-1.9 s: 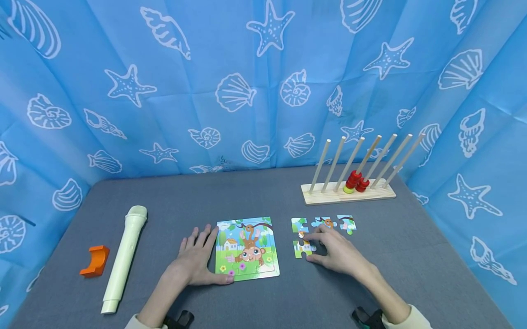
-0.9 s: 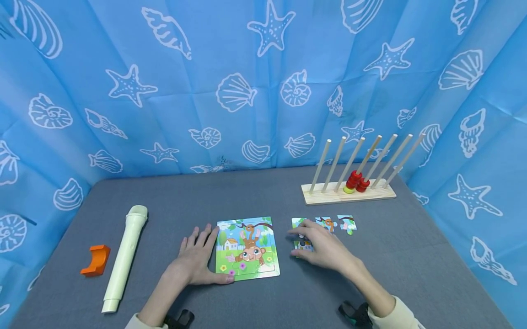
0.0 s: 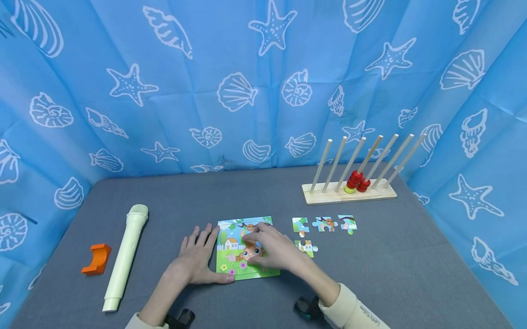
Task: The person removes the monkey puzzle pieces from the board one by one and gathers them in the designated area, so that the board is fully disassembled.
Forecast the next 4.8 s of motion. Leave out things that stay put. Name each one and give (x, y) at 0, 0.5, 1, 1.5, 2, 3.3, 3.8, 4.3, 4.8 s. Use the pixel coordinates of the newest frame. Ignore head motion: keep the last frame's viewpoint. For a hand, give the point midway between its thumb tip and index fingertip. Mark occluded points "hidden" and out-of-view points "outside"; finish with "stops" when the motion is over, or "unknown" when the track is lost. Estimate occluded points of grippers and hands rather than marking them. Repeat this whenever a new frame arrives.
monkey body puzzle piece: (248, 246) (248, 246) (247, 245) (247, 245) (247, 245) (247, 245) (249, 244) (258, 241) (282, 248)
right hand: (250, 251) (247, 251) (246, 253) (245, 252) (244, 252) (249, 247) (251, 244) (261, 242) (286, 241)

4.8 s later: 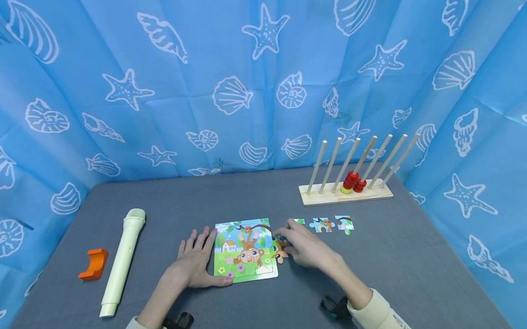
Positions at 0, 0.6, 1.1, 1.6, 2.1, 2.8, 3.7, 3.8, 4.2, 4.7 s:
monkey body puzzle piece: (279, 249) (280, 250) (279, 254) (286, 252) (311, 249) (329, 248) stops
right hand: (283, 243) (282, 252) (281, 251) (290, 251) (315, 249) (331, 246) (323, 249) (320, 248) (298, 244) (275, 249)

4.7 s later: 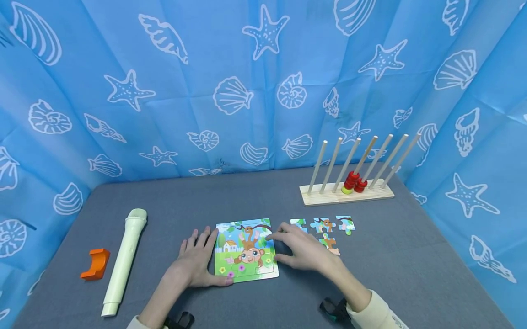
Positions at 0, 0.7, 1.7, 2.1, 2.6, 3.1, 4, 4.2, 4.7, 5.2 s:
monkey eye and tree puzzle piece: (263, 245) (263, 245) (262, 244) (260, 246) (259, 247) (260, 248) (321, 243) (338, 243) (352, 245) (351, 244)
right hand: (275, 249) (263, 250) (259, 250) (258, 251) (259, 252) (265, 250) (321, 246) (337, 247) (352, 246) (348, 247)

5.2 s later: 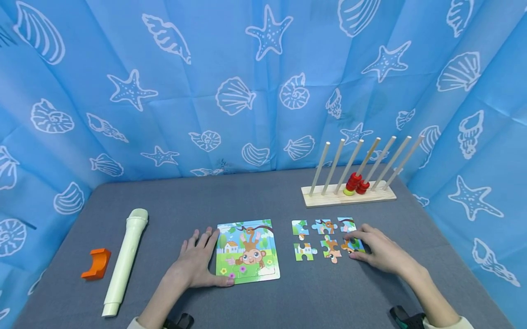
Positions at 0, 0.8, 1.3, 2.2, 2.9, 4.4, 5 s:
green corner puzzle piece with yellow flower: (229, 266) (229, 266) (229, 266) (229, 266) (227, 268) (233, 268) (267, 265)
right hand: (350, 249) (318, 243) (267, 257) (232, 274) (230, 275) (236, 274) (268, 268)

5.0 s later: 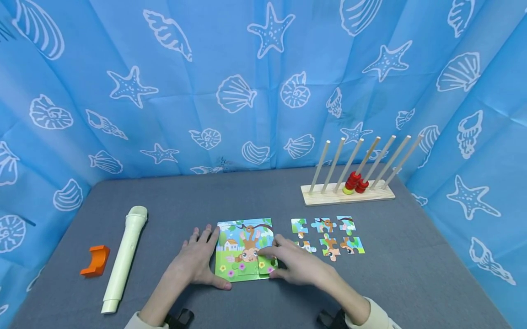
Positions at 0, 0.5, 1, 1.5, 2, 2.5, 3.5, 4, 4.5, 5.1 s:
green corner puzzle piece with yellow flower: (267, 263) (291, 267) (305, 274) (307, 275) (307, 275) (310, 270) stops
right hand: (267, 266) (291, 271) (305, 279) (307, 280) (308, 281) (292, 277) (251, 270) (247, 268) stops

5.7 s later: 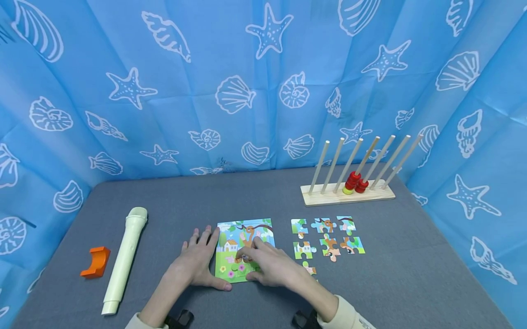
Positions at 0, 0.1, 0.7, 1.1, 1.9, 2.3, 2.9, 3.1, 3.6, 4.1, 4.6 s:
green edge puzzle piece with pink flower: (245, 268) (245, 268) (246, 268) (246, 268) (251, 266) (275, 267) (324, 274) (335, 275) (337, 276) (336, 275) (328, 274)
right hand: (245, 270) (245, 269) (245, 271) (246, 270) (253, 268) (277, 267) (323, 275) (333, 276) (334, 278) (328, 273) (310, 271)

